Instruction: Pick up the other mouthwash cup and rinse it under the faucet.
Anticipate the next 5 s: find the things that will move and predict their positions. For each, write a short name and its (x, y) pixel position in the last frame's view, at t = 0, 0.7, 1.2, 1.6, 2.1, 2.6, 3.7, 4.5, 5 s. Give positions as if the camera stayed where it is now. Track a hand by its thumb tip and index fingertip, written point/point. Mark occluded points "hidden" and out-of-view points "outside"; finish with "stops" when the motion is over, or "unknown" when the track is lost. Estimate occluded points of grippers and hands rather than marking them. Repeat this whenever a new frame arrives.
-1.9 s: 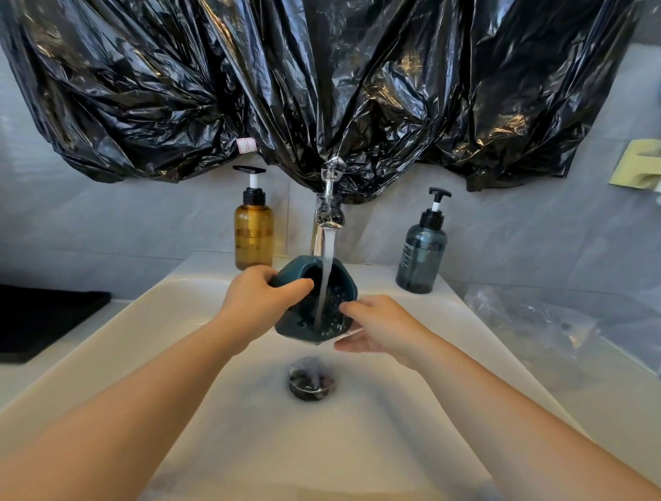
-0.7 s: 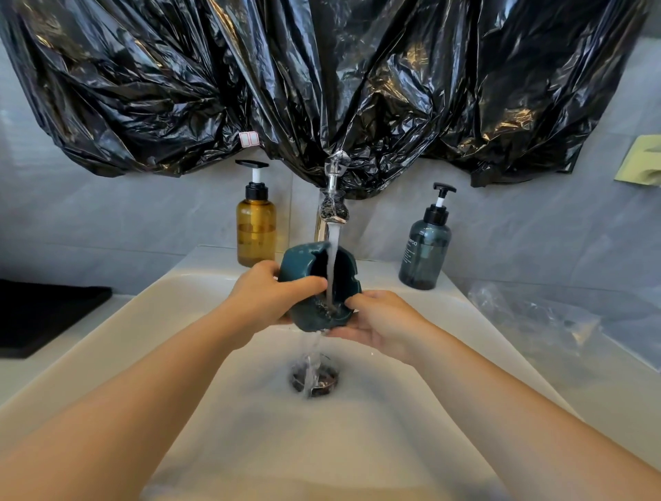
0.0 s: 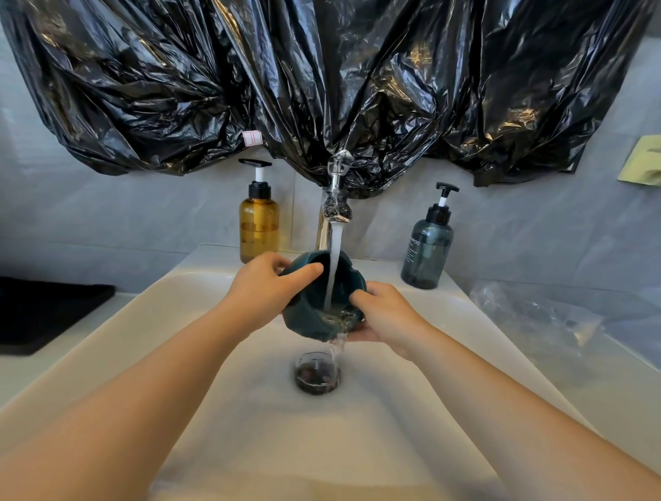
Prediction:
dark teal hexagonal cup: (323, 295) (329, 312) (326, 320) (336, 304) (332, 301) (338, 313) (335, 305) (325, 299) (331, 305)
left hand: (321, 264)/(298, 266) (338, 302)/(333, 312) (334, 300)/(341, 308) (334, 289)/(342, 296) (328, 283)/(340, 290) (334, 304)/(347, 299) (332, 278)/(344, 285) (324, 273)/(332, 286) (330, 279)/(341, 288)
right hand: (351, 299)/(336, 299) (362, 273)/(355, 308) (344, 281)/(330, 296) (347, 269)/(333, 289) (352, 258)/(332, 291) (350, 271)/(332, 307) (341, 267)/(322, 291) (341, 260)/(325, 276) (342, 265)/(323, 302)

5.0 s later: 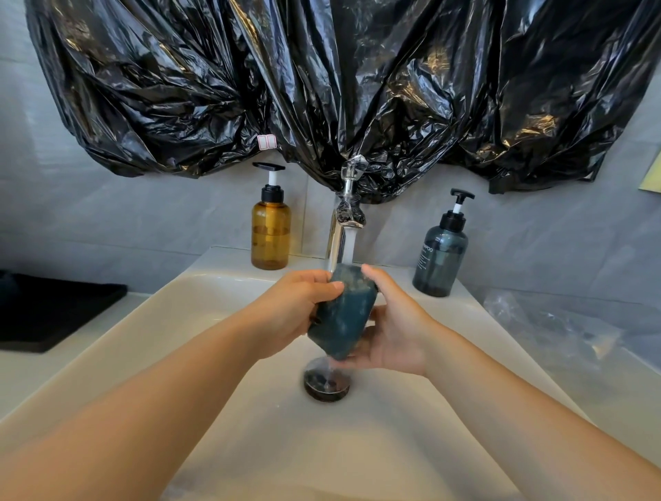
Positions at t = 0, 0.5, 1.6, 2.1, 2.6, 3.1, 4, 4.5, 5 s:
dark teal hexagonal cup: (343, 311) (337, 300) (358, 291) (334, 285) (353, 296) (348, 298) (344, 305) (345, 309) (351, 299)
chrome faucet handle: (353, 171) (353, 171) (353, 171) (353, 171) (353, 171) (353, 171) (352, 171) (350, 187) (357, 190)
left hand: (342, 284)/(353, 294) (326, 274)/(339, 278) (330, 278)/(340, 273) (306, 254)/(315, 270) (335, 266)/(338, 275) (334, 258)/(334, 297) (325, 276)/(323, 290) (329, 275)/(326, 296) (371, 318)/(338, 275)
right hand: (355, 270)/(333, 308) (360, 266)/(339, 305) (375, 259)/(369, 260) (369, 266)/(353, 274) (382, 268)/(366, 293) (383, 259)/(370, 323) (370, 189)/(372, 159) (364, 204)/(356, 176) (448, 300)/(455, 247)

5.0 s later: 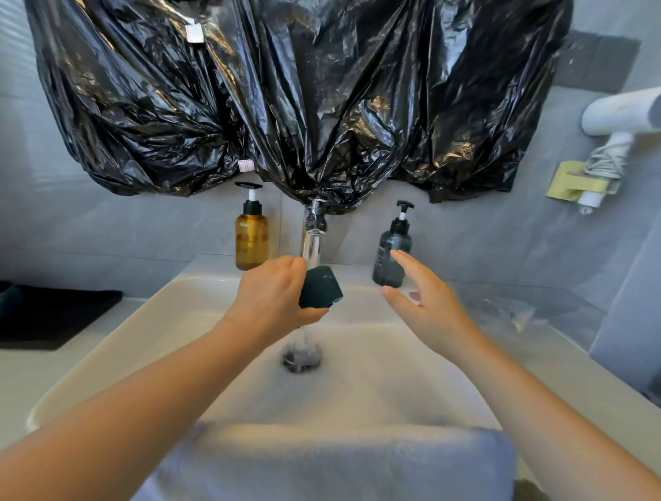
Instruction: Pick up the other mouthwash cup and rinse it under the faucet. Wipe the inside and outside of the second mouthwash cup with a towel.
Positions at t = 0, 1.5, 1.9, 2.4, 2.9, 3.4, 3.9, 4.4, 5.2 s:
dark teal hexagonal cup: (315, 288) (396, 414) (364, 299) (332, 281) (328, 292) (320, 312) (323, 317) (319, 312) (331, 313)
gray towel: (530, 492) outside (516, 317) (444, 343) (383, 316) (359, 354) (361, 359) (357, 359) (363, 361)
left hand: (330, 301)/(305, 271) (377, 368)/(346, 412) (359, 254)/(328, 298) (320, 252)/(311, 279) (309, 263)/(306, 292) (323, 280)/(305, 310) (324, 282)/(306, 315) (320, 279)/(302, 308) (336, 285)/(317, 303)
right hand: (383, 285)/(390, 247) (596, 442)/(601, 476) (529, 222)/(513, 247) (447, 237)/(447, 256) (401, 221)/(390, 232) (361, 303)/(360, 266) (359, 313)/(351, 293) (363, 307)/(370, 328) (346, 321)/(362, 308)

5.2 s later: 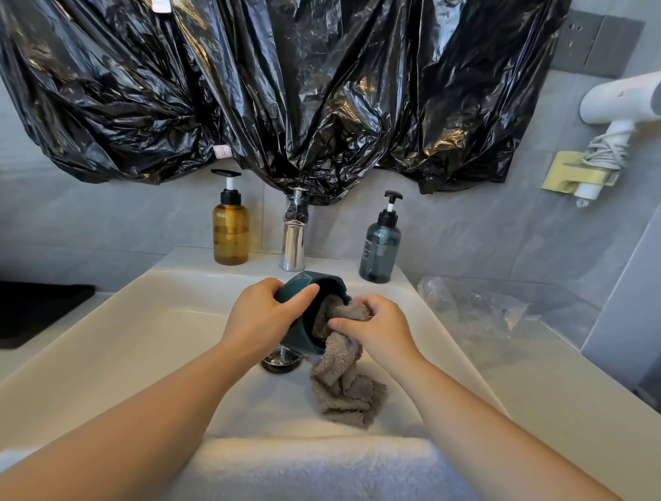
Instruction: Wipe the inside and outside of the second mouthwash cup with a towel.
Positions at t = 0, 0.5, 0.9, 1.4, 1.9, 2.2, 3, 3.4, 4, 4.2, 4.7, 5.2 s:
dark teal hexagonal cup: (310, 311) (321, 312) (338, 293) (331, 301) (329, 302) (332, 299) (336, 292) (333, 301) (334, 297) (342, 287) (333, 299) (331, 301)
left hand: (315, 281)/(296, 300) (325, 285)/(308, 296) (338, 302)/(315, 293) (328, 297)/(318, 290) (331, 305)/(323, 288) (334, 306)/(318, 290) (336, 306)/(321, 287) (331, 299)/(316, 287) (334, 301)/(320, 286) (338, 304)/(325, 287) (324, 301)/(313, 297) (327, 300)/(315, 296)
right hand: (327, 320)/(345, 305) (323, 324)/(335, 329) (342, 311)/(348, 320) (345, 313)/(352, 310) (346, 305)/(354, 291) (349, 309)/(354, 306) (342, 306)/(347, 304) (349, 308)/(350, 301) (351, 304)/(352, 299) (343, 304)/(350, 298) (355, 298)/(355, 289) (351, 301)/(354, 288)

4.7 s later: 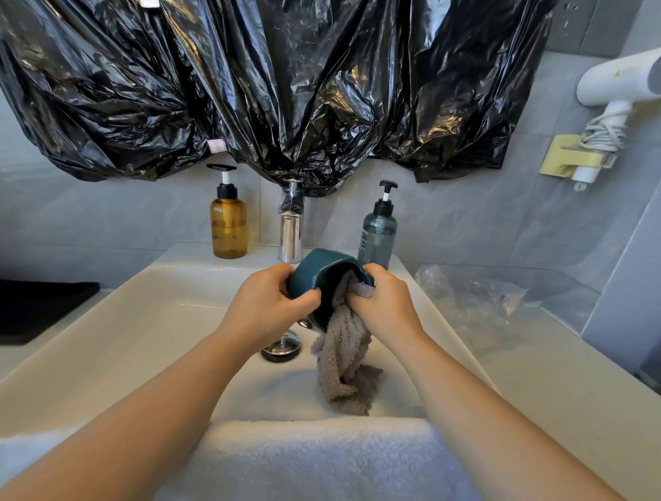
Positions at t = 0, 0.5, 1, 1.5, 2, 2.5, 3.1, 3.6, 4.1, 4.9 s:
dark teal hexagonal cup: (328, 288) (327, 290) (325, 286) (335, 275) (332, 285) (332, 289) (310, 309) (296, 305) (300, 303) (300, 297)
gray towel: (346, 344) (345, 345) (342, 346) (344, 349) (346, 346) (346, 348) (351, 340) (338, 346) (348, 340) (337, 315)
left hand: (320, 290)/(309, 286) (322, 288)/(311, 285) (322, 289)/(307, 281) (331, 290)/(316, 274) (331, 290)/(313, 266) (327, 284)/(309, 267) (309, 274)/(294, 299) (290, 268)/(278, 300) (298, 267)/(290, 292) (294, 258)/(295, 281)
right hand: (351, 286)/(351, 278) (348, 290)/(350, 277) (340, 289)/(346, 276) (337, 290)/(346, 286) (349, 295)/(350, 280) (352, 296)/(352, 282) (338, 281)/(364, 264) (321, 309)/(314, 288) (322, 304)/(299, 282) (328, 284)/(321, 267)

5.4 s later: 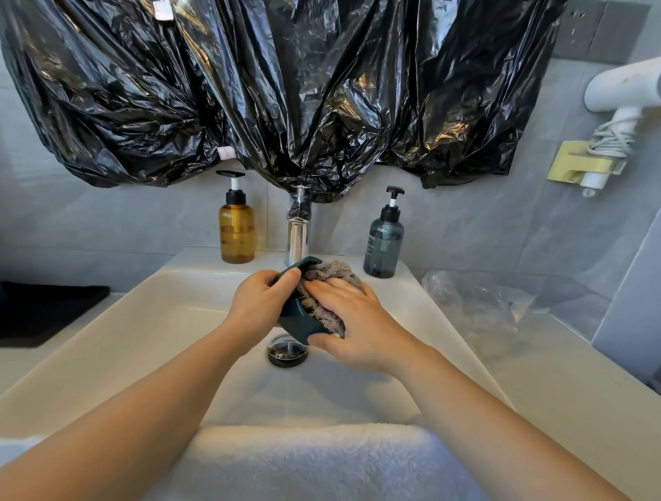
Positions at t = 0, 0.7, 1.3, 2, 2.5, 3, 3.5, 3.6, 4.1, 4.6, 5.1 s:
dark teal hexagonal cup: (304, 302) (306, 303) (306, 307) (309, 304) (309, 307) (309, 310) (301, 308) (299, 308) (305, 309) (305, 317) (298, 300)
gray towel: (332, 297) (332, 294) (332, 296) (339, 325) (347, 338) (351, 339) (330, 320) (329, 317) (334, 297) (345, 346) (370, 320)
left hand: (297, 267)/(296, 288) (300, 266)/(304, 291) (300, 269)/(299, 290) (296, 263)/(293, 292) (297, 265)/(297, 292) (299, 268)/(298, 297) (290, 265)/(285, 296) (289, 266)/(288, 294) (300, 267)/(299, 295) (298, 268)/(299, 295) (275, 258)/(279, 278)
right hand: (305, 334)/(302, 276) (306, 338)/(289, 304) (298, 339)/(295, 301) (297, 335)/(306, 322) (311, 313)/(294, 313) (319, 304)/(318, 309) (310, 355)/(297, 319) (309, 357)/(291, 305) (300, 352)/(314, 299) (304, 347)/(291, 329) (408, 266)/(396, 276)

